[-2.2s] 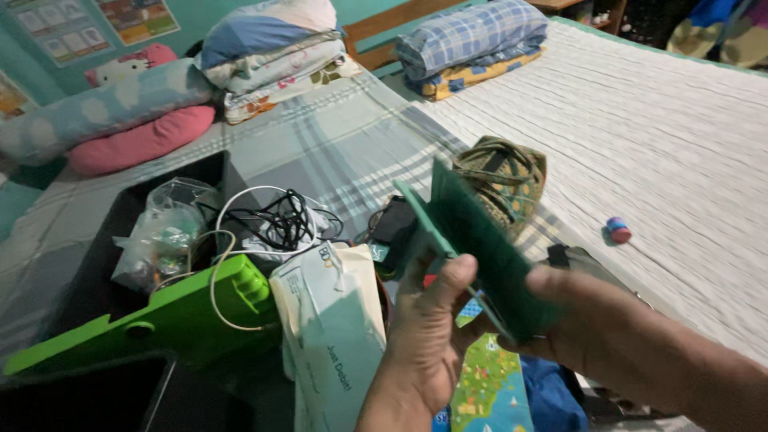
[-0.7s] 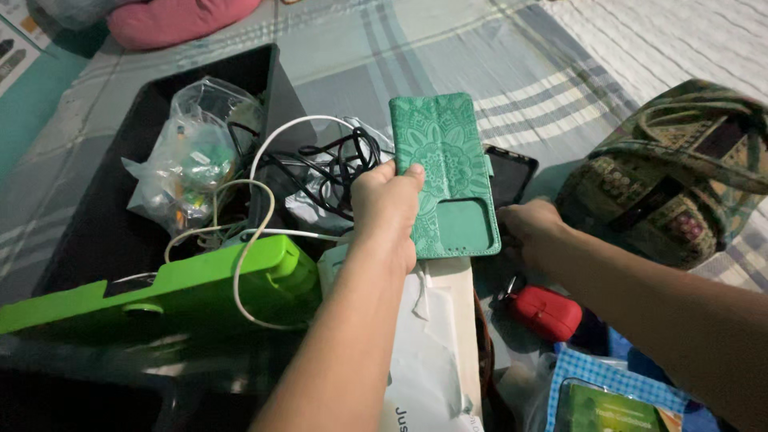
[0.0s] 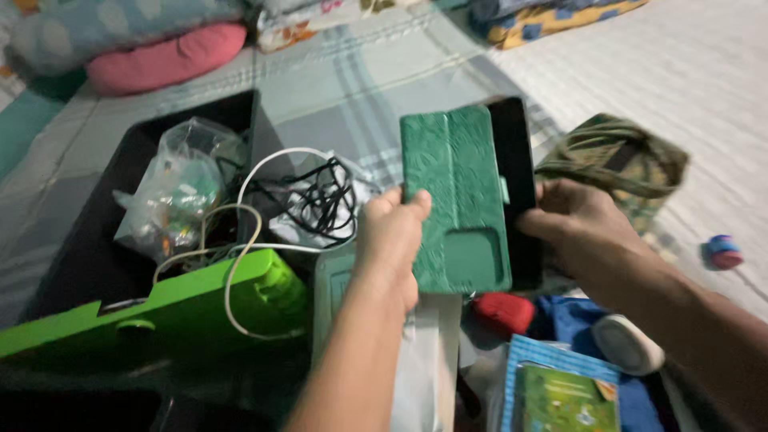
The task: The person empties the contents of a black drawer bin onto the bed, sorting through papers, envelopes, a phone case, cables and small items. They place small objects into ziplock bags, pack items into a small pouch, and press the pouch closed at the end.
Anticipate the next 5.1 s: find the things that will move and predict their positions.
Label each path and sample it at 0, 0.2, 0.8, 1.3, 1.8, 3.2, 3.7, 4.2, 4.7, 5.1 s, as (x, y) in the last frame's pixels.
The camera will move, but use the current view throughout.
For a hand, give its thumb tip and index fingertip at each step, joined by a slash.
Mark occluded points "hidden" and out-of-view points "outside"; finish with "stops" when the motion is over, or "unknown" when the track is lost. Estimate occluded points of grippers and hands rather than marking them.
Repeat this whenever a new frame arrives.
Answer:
green embossed phone case: (455, 198) (549, 276) outside outside outside outside outside outside outside outside
black phone case: (516, 192) (632, 281) outside outside outside outside outside outside outside outside
stack of paper envelopes: (420, 366) (420, 366) (420, 366) (420, 366) (420, 366) outside outside outside outside outside
left hand: (425, 195)/(436, 188) (509, 268)/(509, 251) outside outside outside outside outside outside outside outside
right hand: (521, 220)/(515, 208) (606, 303)/(597, 281) outside outside outside outside outside outside outside outside

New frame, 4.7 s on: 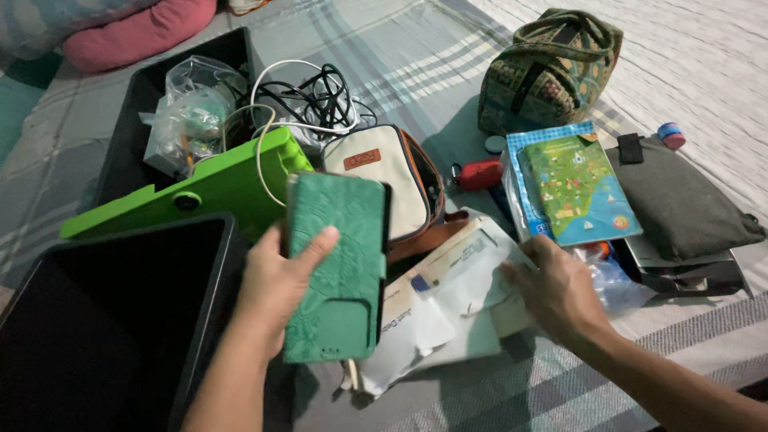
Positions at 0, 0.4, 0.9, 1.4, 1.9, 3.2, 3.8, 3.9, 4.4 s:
green embossed phone case: (336, 266) (321, 253) (323, 253) (323, 252) (326, 253) (319, 248) (327, 251) (331, 253) (348, 299)
black phone case: (386, 252) (367, 229) (368, 230) (367, 225) (369, 221) (362, 220) (375, 224) (379, 232) hidden
stack of paper envelopes: (438, 306) (420, 340) (408, 341) (406, 334) stops
green and blue map booklet: (580, 190) (580, 190) (580, 190) (580, 190) (553, 198) (490, 275) (411, 330) (407, 326) (406, 339)
left hand: (332, 234)/(321, 229) (319, 220)/(309, 215) (319, 217)/(313, 213) (323, 217)/(316, 215) (326, 221)/(316, 218) (319, 214)/(311, 208) (340, 219)/(329, 211) (345, 221)/(334, 210) (378, 278)/(368, 256)
right hand: (507, 266)/(522, 261) (517, 331)/(524, 341) (500, 323)/(507, 324) (496, 313)/(501, 322) (569, 222)/(589, 189) (510, 237)/(498, 238) (415, 292)/(414, 275) (412, 291)/(413, 272) (579, 238)/(580, 222)

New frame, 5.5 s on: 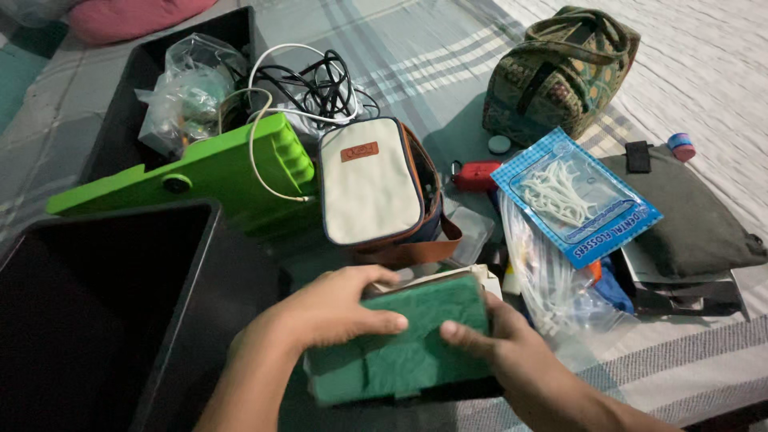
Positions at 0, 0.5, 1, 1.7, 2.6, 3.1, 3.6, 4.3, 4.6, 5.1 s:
green embossed phone case: (400, 342) (410, 319) (395, 318) (433, 301) stops
black phone case: (450, 391) (429, 368) (414, 361) (414, 361) hidden hidden hidden hidden hidden hidden
small black gadget: (494, 256) (494, 256) (494, 256) (481, 262) (505, 175) (457, 199) (431, 195) hidden hidden hidden
cream pouch with brown trim: (378, 186) (378, 186) (378, 186) (378, 186) (378, 186) (377, 189) (374, 179) (381, 166) (383, 172) (383, 174)
left hand: (401, 328)/(399, 280) (373, 326)/(353, 283) (360, 326)/(337, 289) (456, 261)/(440, 255) (514, 177)/(495, 153) (451, 210)/(419, 178) (393, 193)/(379, 166) (428, 188)/(408, 164) (445, 216)/(415, 185) (444, 213)/(417, 184)
right hand: (440, 319)/(444, 295) (448, 314)/(478, 277) (441, 309)/(476, 275) (480, 282)/(476, 247) (540, 181)/(521, 184) (464, 188)/(452, 188) (431, 205)/(433, 178) (434, 163)/(428, 156) (463, 198)/(459, 164) (490, 147)/(483, 142)

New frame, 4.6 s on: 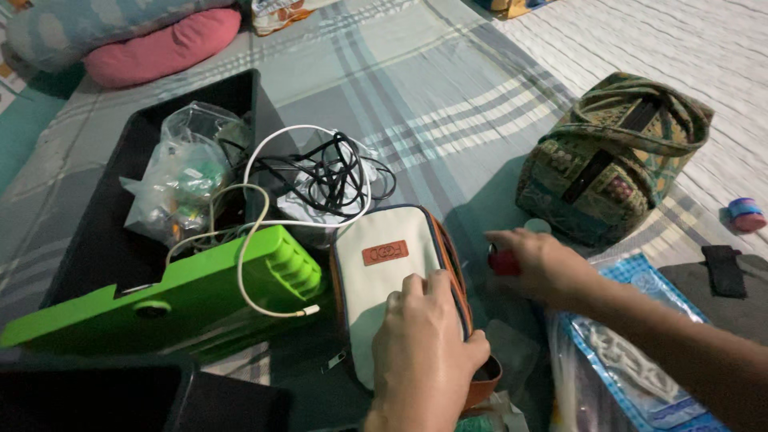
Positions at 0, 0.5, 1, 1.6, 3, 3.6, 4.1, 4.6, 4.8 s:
blue dental flosser packet: (636, 348) (636, 348) (636, 348) (636, 348) outside outside stops
clear bag of white cable ties: (576, 384) (576, 384) (576, 384) (576, 384) (489, 395) (522, 339) stops
cream pouch with brown trim: (396, 288) (396, 290) (394, 292) (393, 291) (372, 297) (354, 298) (381, 303) stops
red earbud case: (505, 260) (522, 252) (490, 281) (463, 294) stops
flat gray fabric pouch: (720, 300) (720, 300) (720, 300) (720, 300) (720, 300) (691, 332) (606, 354) (587, 389) (644, 379)
left hand: (480, 340)/(437, 288) (479, 336)/(441, 287) (477, 338)/(435, 295) (476, 340)/(438, 292) (430, 371)/(419, 297) (454, 366)/(425, 291) (595, 368)/(559, 351) (558, 380)/(554, 383) (570, 381)/(564, 366)
right hand: (496, 283)/(489, 236) (530, 223)/(519, 211) (496, 254)/(505, 246) (508, 273)/(514, 239) (520, 400)/(508, 356) (693, 387)/outside (673, 403)/(658, 387) (644, 411)/(630, 401) (710, 384)/(685, 373)

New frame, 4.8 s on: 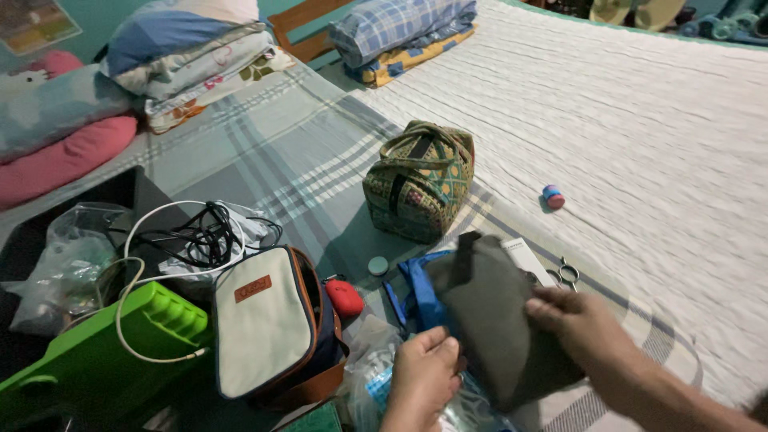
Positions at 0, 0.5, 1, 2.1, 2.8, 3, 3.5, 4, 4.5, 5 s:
cream pouch with brown trim: (276, 324) (276, 324) (276, 324) (310, 288) (311, 299) (312, 301) (303, 312) (295, 315) (292, 320) (312, 287)
flat gray fabric pouch: (504, 322) (514, 259) stops
left hand: (454, 342)/(452, 334) (430, 291)/(427, 283) (391, 245)/(393, 245) (287, 298)/(262, 289) (303, 245)/(294, 228) (302, 241)/(302, 228) (299, 247)/(307, 235) (305, 248)/(306, 245) (305, 252)/(307, 250) (358, 272)/(342, 246)
right hand: (529, 302)/(523, 304) (539, 241)/(535, 235) (470, 200)/(469, 193) (355, 274)/(356, 265) (327, 234)/(317, 226) (327, 243)/(302, 234) (319, 234)/(316, 232) (331, 265)/(328, 264) (365, 327)/(356, 321) (391, 251)/(386, 250)

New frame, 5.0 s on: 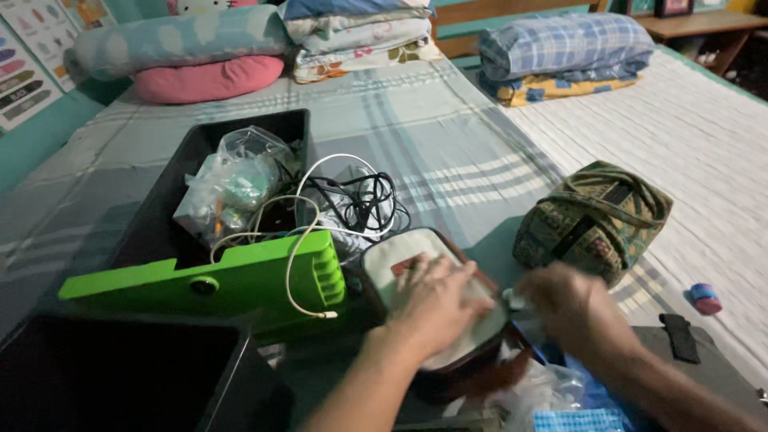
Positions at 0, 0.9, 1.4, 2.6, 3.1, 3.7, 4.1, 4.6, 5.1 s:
clear ziplock bag with orange pen: (230, 190) (230, 190) (230, 190) (230, 190) (230, 190) (225, 178) (209, 173) (212, 259) (377, 344)
plastic-wrapped round white device: (254, 154) (254, 154) (254, 154) (254, 154) (254, 154) (254, 154) (244, 159) (258, 208) (254, 200)
left hand: (487, 306)/(469, 267) (517, 340)/(486, 282) (515, 335)/(491, 285) (478, 311)/(490, 296) (370, 193)/(377, 185) (233, 182)/(212, 175) (162, 155)/(171, 139) (135, 227)/(211, 206) (401, 380)/(413, 347)
right hand: (532, 297)/(523, 292) (548, 359)/(525, 340) (483, 392)/(474, 374) (386, 400)/(376, 375) (463, 317)/(450, 302) (498, 300)/(488, 281) (507, 295)/(504, 273) (492, 321)/(481, 295) (400, 339)/(412, 326)

